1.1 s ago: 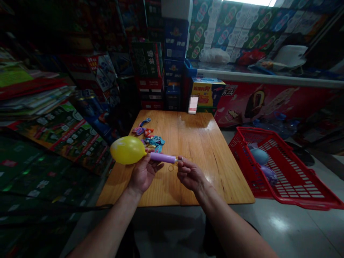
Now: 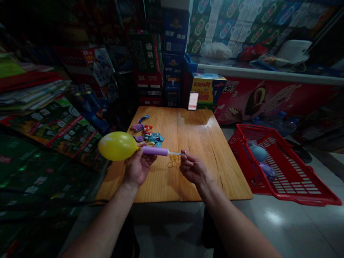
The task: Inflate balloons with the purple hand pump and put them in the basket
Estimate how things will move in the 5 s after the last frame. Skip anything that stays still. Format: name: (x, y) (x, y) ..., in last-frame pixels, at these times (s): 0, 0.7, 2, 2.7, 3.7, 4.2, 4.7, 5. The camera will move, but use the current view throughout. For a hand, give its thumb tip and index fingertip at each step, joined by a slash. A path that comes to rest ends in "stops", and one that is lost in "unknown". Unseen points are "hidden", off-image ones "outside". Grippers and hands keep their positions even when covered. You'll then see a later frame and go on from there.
yellow balloon: (118, 146) (129, 144) (125, 147) (110, 146) (120, 146) (120, 146) (120, 147) (106, 144)
purple hand pump: (155, 151) (162, 155) (159, 155) (150, 152) (157, 155) (158, 155) (157, 155) (147, 150)
right hand: (185, 154)/(185, 153) (179, 157)/(178, 155) (179, 156)/(178, 155) (184, 154)/(183, 152) (179, 155)/(177, 153) (177, 157)/(175, 156) (175, 158)/(173, 156) (183, 153)/(181, 152)

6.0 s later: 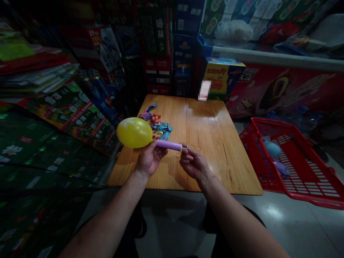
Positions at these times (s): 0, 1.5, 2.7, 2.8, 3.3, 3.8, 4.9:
yellow balloon: (135, 133) (115, 131) (147, 147) (148, 149) (146, 163) (145, 162) (153, 174)
left hand: (156, 141)/(158, 137) (137, 136)/(141, 134) (167, 154)/(170, 150) (168, 157)/(172, 155) (174, 174)/(181, 162) (171, 170)/(176, 165) (161, 161)/(163, 160)
right hand: (187, 148)/(186, 146) (172, 149)/(175, 144) unknown

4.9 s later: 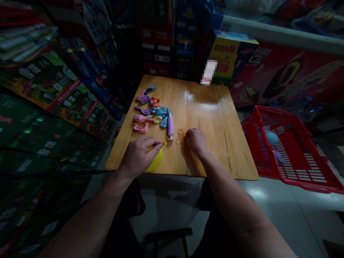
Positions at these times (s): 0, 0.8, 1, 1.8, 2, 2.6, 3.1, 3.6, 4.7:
yellow balloon: (153, 158) (170, 168) (170, 169) (170, 163) (170, 163) (168, 172) (170, 169) (169, 166) outside
yellow rubber band: (186, 135) (179, 142) (181, 143) (175, 143) (176, 144) (175, 147) (179, 147) (178, 142) hidden
left hand: (163, 146)/(164, 145) (178, 144)/(178, 145) (179, 146)/(180, 146) (174, 141)/(172, 137) (174, 144)/(173, 141) (178, 150)/(177, 147) (176, 146)/(173, 144) (176, 143)/(177, 141) (198, 225)/(204, 214)
right hand: (189, 135)/(187, 136) (180, 142)/(183, 146) (182, 142)/(184, 146) (177, 144)/(180, 146) (178, 147)/(181, 149) (177, 147)/(178, 151) (183, 143)/(190, 149) (180, 140)/(184, 145) (207, 235)/(203, 227)

